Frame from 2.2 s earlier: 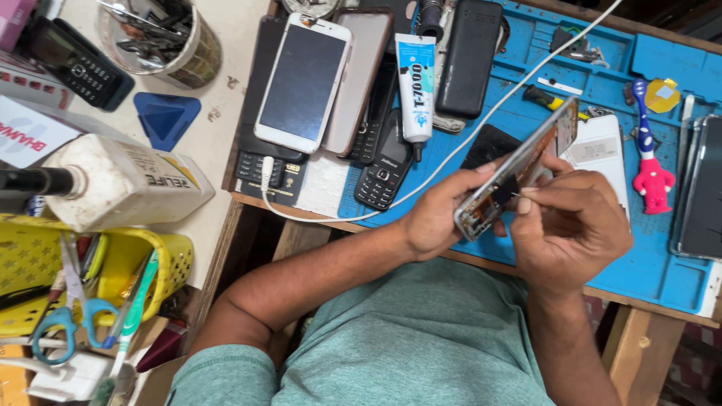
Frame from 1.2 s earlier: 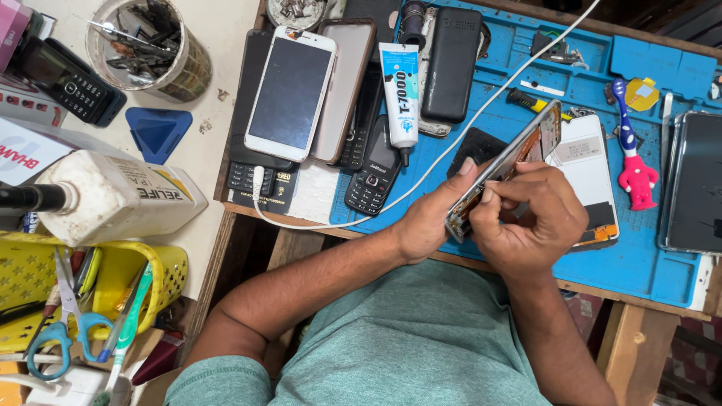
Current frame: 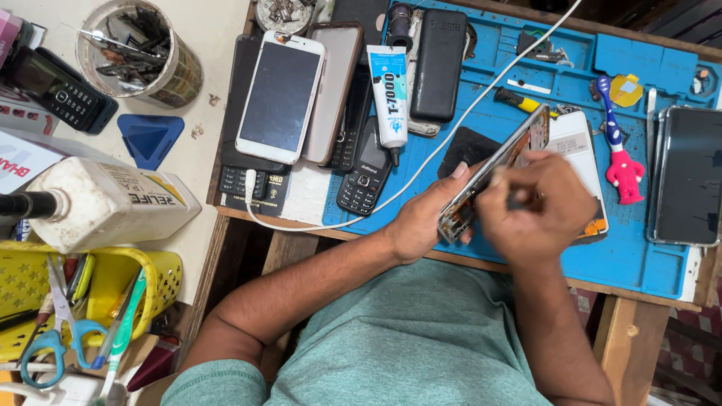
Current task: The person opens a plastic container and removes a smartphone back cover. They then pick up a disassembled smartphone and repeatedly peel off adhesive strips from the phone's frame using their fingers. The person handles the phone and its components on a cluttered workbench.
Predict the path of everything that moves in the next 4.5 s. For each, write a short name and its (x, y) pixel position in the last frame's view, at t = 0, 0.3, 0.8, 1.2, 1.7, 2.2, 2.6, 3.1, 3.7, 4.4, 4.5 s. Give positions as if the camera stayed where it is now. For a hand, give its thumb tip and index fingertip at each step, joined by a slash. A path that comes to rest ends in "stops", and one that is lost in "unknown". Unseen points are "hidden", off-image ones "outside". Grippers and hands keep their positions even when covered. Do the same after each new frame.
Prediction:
disassembled smartphone frame with orange flex cables: (495, 173) (495, 181) (495, 181) (496, 184) (495, 188) (495, 194) (494, 201) (493, 198) (494, 199) stops
left hand: (459, 164)/(498, 184) (458, 168)/(506, 168) (454, 169)/(504, 168) (457, 170)/(509, 171) (460, 173)/(509, 170) (460, 177)/(509, 186) (462, 179)/(514, 188) (455, 175)/(510, 193) (459, 178)/(512, 185) (462, 183)/(512, 186) (463, 183)/(513, 188)
right hand: (491, 177)/(503, 181) (518, 164)/(529, 170) (507, 175)/(516, 170) (522, 155)/(531, 160) (513, 167)/(525, 172) (545, 147)/(559, 154) (565, 148)/(571, 154) (517, 179)/(530, 180) (521, 176)/(531, 179) (552, 156)/(562, 162) (544, 165)/(555, 170)

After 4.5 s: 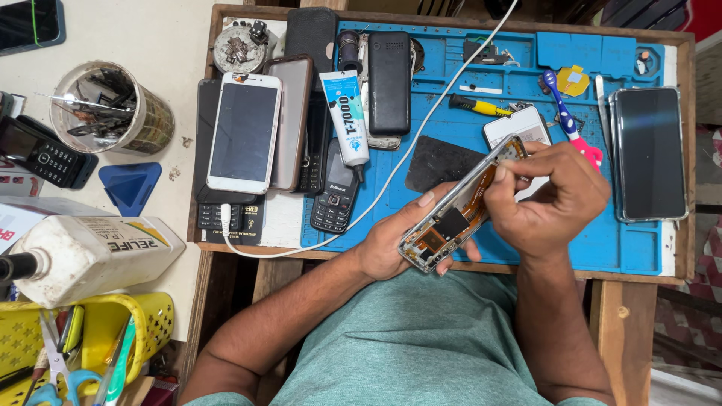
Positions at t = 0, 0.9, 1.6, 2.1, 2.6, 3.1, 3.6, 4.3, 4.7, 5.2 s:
disassembled smartphone frame with orange flex cables: (463, 205) (464, 219) (460, 179) (454, 199) (451, 200) (452, 193) (457, 196) stops
left hand: (427, 189)/(480, 187) (439, 195)/(491, 190) (400, 136)/(481, 121) (396, 152)/(479, 136) (402, 157)/(478, 146) (408, 158)/(481, 154) (416, 158)/(484, 175) (421, 165)/(481, 179) stops
right hand: (501, 162)/(512, 165) (541, 146)/(544, 151) (544, 165)/(548, 159) (440, 159)/(445, 152) (442, 169)/(448, 162) (432, 173)/(444, 169) (435, 179)/(446, 180) (439, 181)/(448, 181) stops

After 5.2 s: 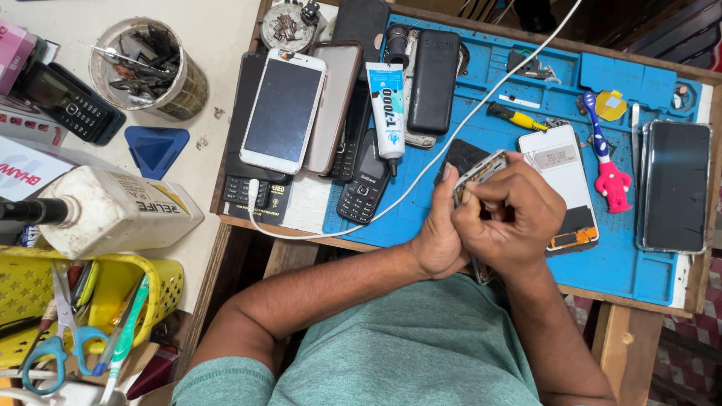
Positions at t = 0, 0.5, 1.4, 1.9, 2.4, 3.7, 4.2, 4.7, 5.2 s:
disassembled smartphone frame with orange flex cables: (479, 209) (482, 208) (489, 219) (489, 207) (492, 216) (488, 216) (484, 210) stops
left hand: (449, 170)/(506, 188) (452, 161)/(503, 192) (443, 160)/(511, 171) (437, 156)/(526, 164) (443, 157)/(529, 163) (437, 153)/(525, 157) (433, 156)/(517, 164) (444, 161)/(521, 167) (444, 157)/(521, 160)
right hand: (468, 191)/(480, 192) (472, 185)/(485, 187) (508, 167)/(515, 173) (464, 191)/(468, 188) (501, 181)/(503, 177) (480, 178)/(485, 167) (467, 186)/(477, 182) (459, 196)/(467, 196) (465, 195)/(478, 190)

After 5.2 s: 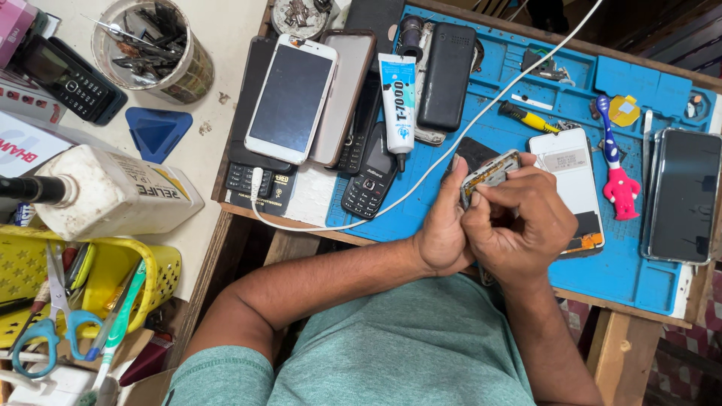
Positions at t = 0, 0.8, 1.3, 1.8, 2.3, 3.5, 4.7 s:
disassembled smartphone frame with orange flex cables: (490, 210) (489, 216) (489, 216) (486, 216) (485, 219) (488, 238) (484, 231)
left hand: (452, 155)/(530, 163) (459, 161)/(530, 172) (455, 159)/(529, 169) (457, 165)/(524, 188) (452, 158)/(528, 176) (440, 174)/(513, 163) (455, 147)/(531, 187)
right hand: (473, 195)/(486, 190) (472, 200)/(484, 200) (468, 199)/(484, 199) (468, 203)/(480, 207) (479, 190)/(491, 187) (482, 182)/(488, 163) (489, 188)/(491, 164)

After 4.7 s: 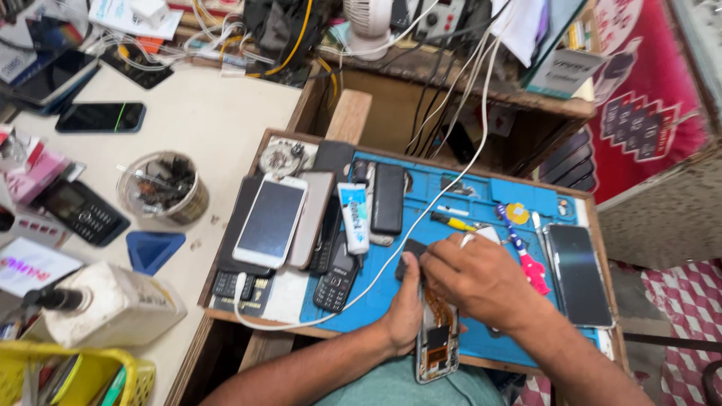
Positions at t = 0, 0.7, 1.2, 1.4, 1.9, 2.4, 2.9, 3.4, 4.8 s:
disassembled smartphone frame with orange flex cables: (438, 320) (438, 317) (443, 316) (443, 315) (440, 318) (440, 319) (444, 317) (441, 316) (447, 286)
left hand: (403, 251)/(468, 278) (397, 249)/(465, 273) (395, 249)/(475, 270) (395, 251)/(472, 270) (406, 259)/(462, 276) (409, 256)/(467, 281) (397, 249)/(475, 278) (388, 251)/(470, 278) (431, 254)/(471, 271)
right hand: (431, 281)/(428, 262) (448, 272)/(449, 262) (499, 236)/(502, 239) (496, 239)/(502, 241) (428, 270)/(427, 262) (439, 273)/(442, 264) (526, 261)/(518, 258) (489, 264)/(498, 263) (520, 267)/(532, 251)

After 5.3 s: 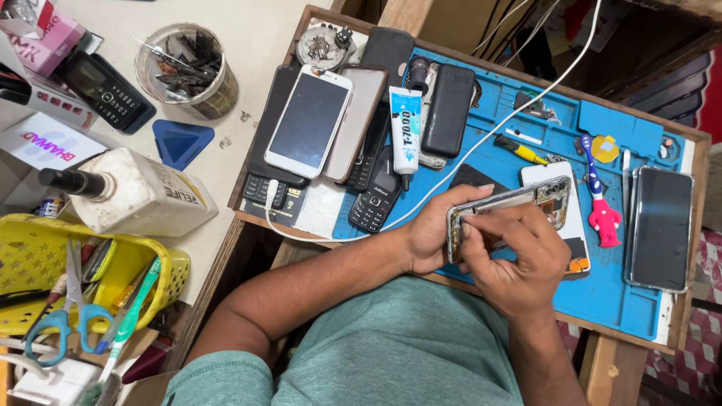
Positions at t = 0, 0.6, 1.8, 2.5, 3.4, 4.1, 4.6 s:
disassembled smartphone frame with orange flex cables: (509, 214) (502, 207) stops
left hand: (482, 184)/(502, 227) (477, 185)/(499, 227) (476, 189)/(506, 224) (475, 190)/(508, 223) (478, 190)/(510, 225) (471, 185)/(509, 213) (473, 191)/(503, 221)
right hand: (472, 225)/(475, 214) (459, 223)/(467, 218) (462, 226)/(470, 225) (453, 235)/(465, 233) (466, 224)/(479, 225) (484, 218)/(491, 211) (463, 234)/(470, 226)

